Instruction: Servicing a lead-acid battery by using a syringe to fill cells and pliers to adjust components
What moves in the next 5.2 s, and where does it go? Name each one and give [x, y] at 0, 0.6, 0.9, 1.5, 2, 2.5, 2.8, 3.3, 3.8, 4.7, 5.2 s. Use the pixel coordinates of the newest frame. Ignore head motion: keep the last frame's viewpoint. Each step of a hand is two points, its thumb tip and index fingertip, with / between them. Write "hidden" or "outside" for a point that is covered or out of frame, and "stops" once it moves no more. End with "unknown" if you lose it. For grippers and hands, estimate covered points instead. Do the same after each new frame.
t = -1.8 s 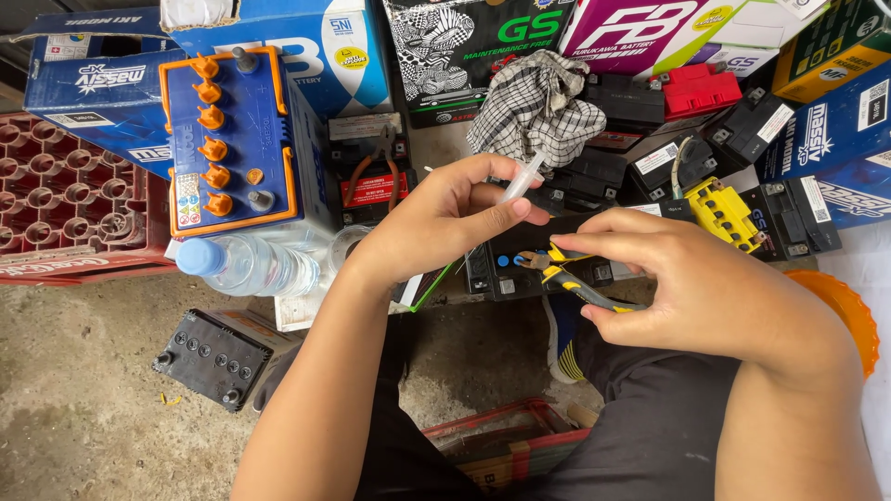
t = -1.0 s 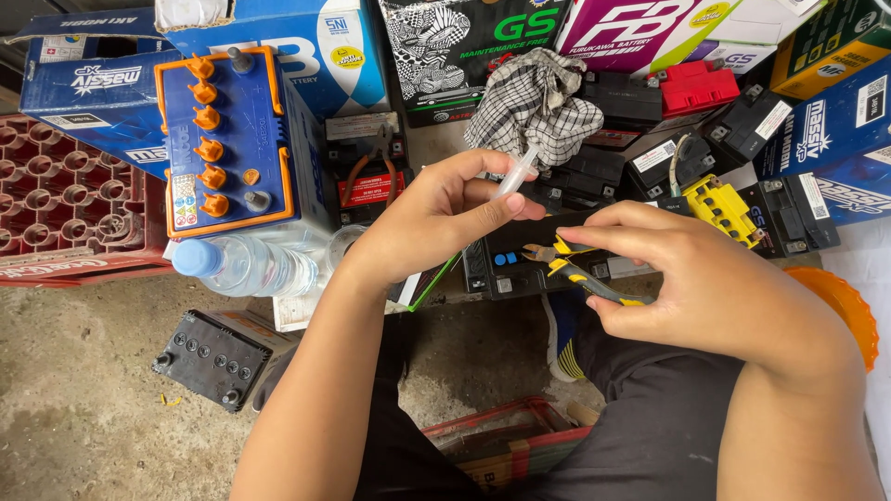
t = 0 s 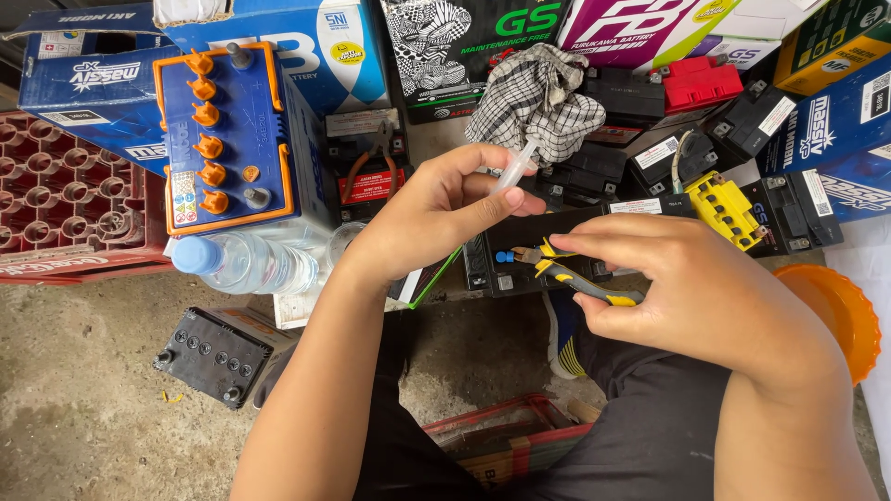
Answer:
clear plastic syringe: [511, 173] [496, 169] [494, 166] [497, 162] [505, 152] [506, 156] [506, 157] [504, 164] [503, 164] [496, 161] [507, 158]
yellow and grey pliers: [564, 267] [589, 226] [582, 214] [582, 210] [676, 186] [655, 213] stops
small blue battery cap: [510, 256] [524, 207] [521, 187] [526, 177] [530, 169] [529, 168] [528, 173] [525, 178] [523, 180] [539, 262] [541, 280]
left hand: [516, 195]/[525, 181] [510, 194]/[512, 164] [508, 196]/[508, 157] [512, 188]/[508, 155] [519, 174]/[513, 146] [519, 177]/[511, 147] [520, 178]/[514, 150] [516, 185]/[512, 155] [514, 188]/[511, 156] [512, 186]/[508, 157] [520, 182]/[517, 153]
right hand: [582, 300]/[553, 243] [607, 261]/[585, 197] [595, 244]/[585, 183] [591, 248]/[584, 177] [666, 218]/[678, 160] [633, 244]/[659, 199] [625, 244]/[659, 201] [624, 240]/[659, 194] [635, 169]/[645, 135] [550, 270]/[538, 256] [550, 288]/[542, 276]

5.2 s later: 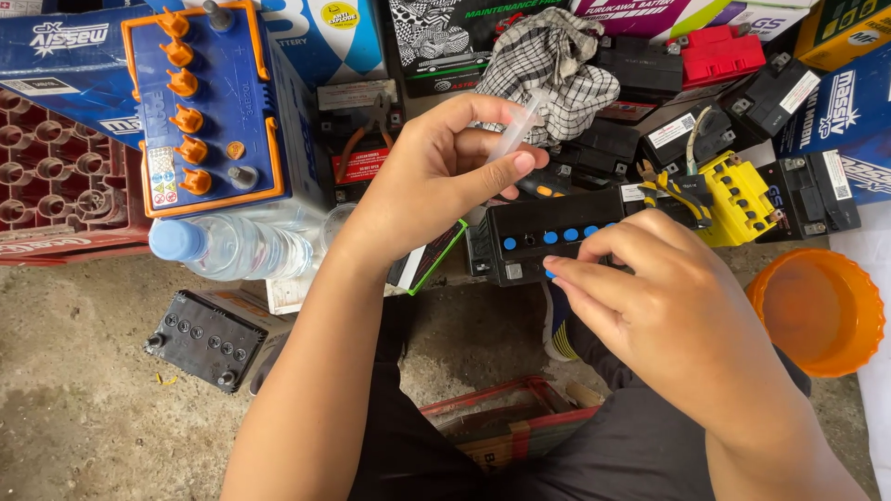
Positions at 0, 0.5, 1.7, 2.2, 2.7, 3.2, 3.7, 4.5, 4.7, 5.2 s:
clear plastic syringe: [512, 136] [517, 137] [518, 137] [516, 136] [518, 136] [520, 136] [510, 137] [449, 127] [441, 122] [443, 120]
small blue battery cap: [550, 273] [537, 285] [539, 272] [534, 269] [535, 269] [539, 275] [526, 308] hidden hidden hidden
left hand: [527, 164]/[524, 131] [533, 164]/[530, 133] [533, 167]/[528, 135] [533, 167]/[528, 136] [536, 168]/[529, 136] [536, 168]/[530, 136] [523, 165]/[518, 132] [470, 154]/[463, 116] [458, 146]/[453, 110] [460, 147]/[459, 113]
right hand: [557, 279]/[548, 266] [548, 290]/[541, 280] [550, 275]/[547, 267] [552, 277]/[544, 272] [543, 276]/[543, 268] [549, 275]/[549, 273] [534, 311]/[539, 305] [430, 291]/[422, 297] [440, 284]/[430, 285] [445, 274]/[432, 282]

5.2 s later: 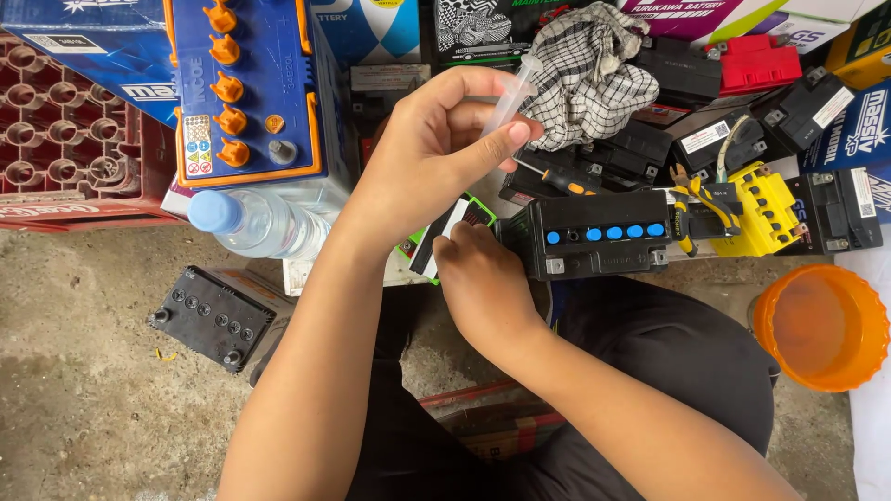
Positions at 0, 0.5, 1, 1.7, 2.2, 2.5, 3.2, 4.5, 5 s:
clear plastic syringe: [507, 104] [522, 89] [629, 99] [630, 138] [619, 161] [609, 169] [618, 170] [609, 167] [606, 160]
left hand: [524, 133]/[523, 99] [536, 126]/[539, 91] [618, 144]/[637, 88] [618, 167]/[647, 122] [614, 177]/[644, 154] [616, 152]/[644, 159] [613, 187]/[641, 177] [614, 186]/[617, 203] [611, 184]/[613, 195]
right hand: [472, 265]/[459, 273] [474, 386]/[463, 349] [723, 125]/[713, 64] [669, 116]/[631, 84] [631, 137]/[608, 117] [640, 146]/[604, 122] [633, 148]/[596, 136] [620, 131]/[598, 137] [620, 115]/[597, 115]

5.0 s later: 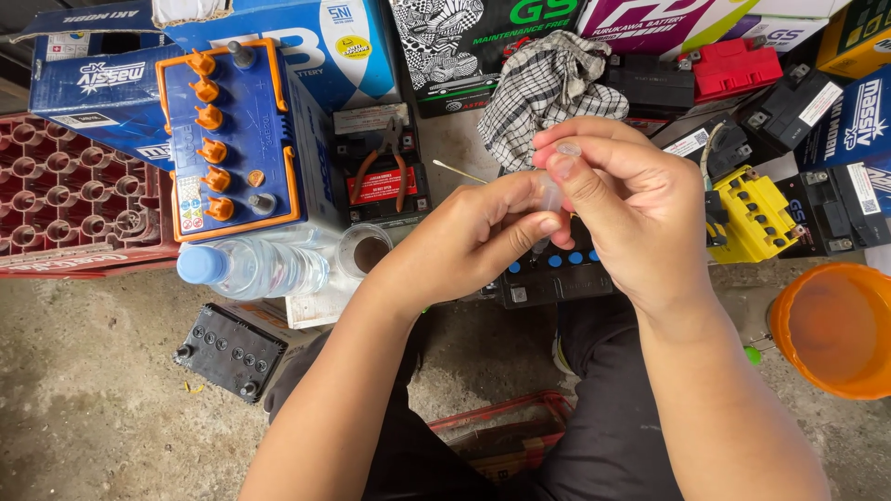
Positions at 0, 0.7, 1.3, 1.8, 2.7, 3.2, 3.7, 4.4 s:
left hand: [553, 224]/[563, 231] [549, 216]/[565, 219] [523, 167]/[572, 171] [531, 168]/[566, 169] [534, 170]/[568, 177] [536, 173]/[569, 180] [535, 170]/[562, 192] [538, 175]/[572, 184]
right hand: [557, 156]/[540, 155] [555, 140]/[538, 141] [538, 146]/[528, 147] [538, 141]/[521, 159] [551, 120]/[532, 123] [545, 126]/[532, 129] [542, 125]/[527, 125] [552, 112]/[535, 118]

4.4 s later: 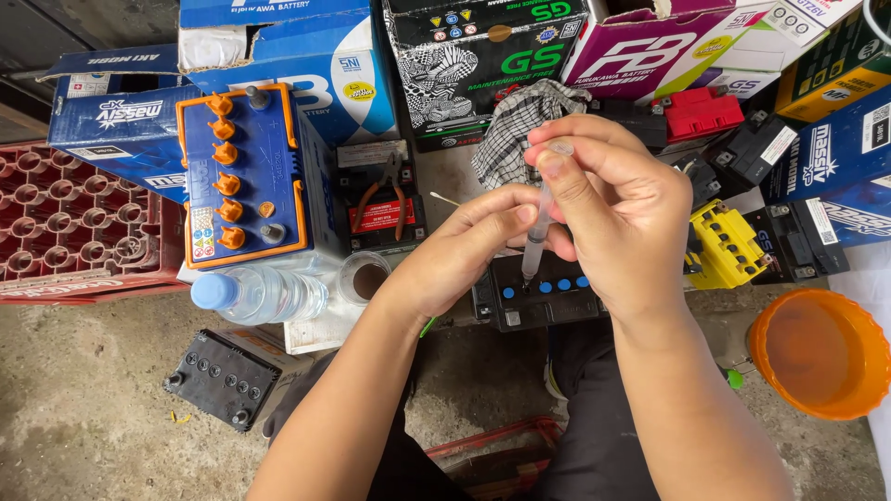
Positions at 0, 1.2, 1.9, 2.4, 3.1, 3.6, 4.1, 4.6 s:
left hand: [534, 210]/[565, 218] [533, 214]/[563, 226] [536, 215]/[565, 216] [533, 211]/[567, 219] [536, 211]/[570, 222] [537, 211]/[568, 222] [537, 212]/[568, 224] [538, 242]/[572, 239]
right hand: [547, 158]/[532, 161] [589, 179]/[529, 168] [567, 150]/[530, 164] [571, 135]/[530, 151] [571, 139]/[535, 158] [570, 138]/[533, 158] [569, 147]/[534, 169] [595, 222]/[547, 171]

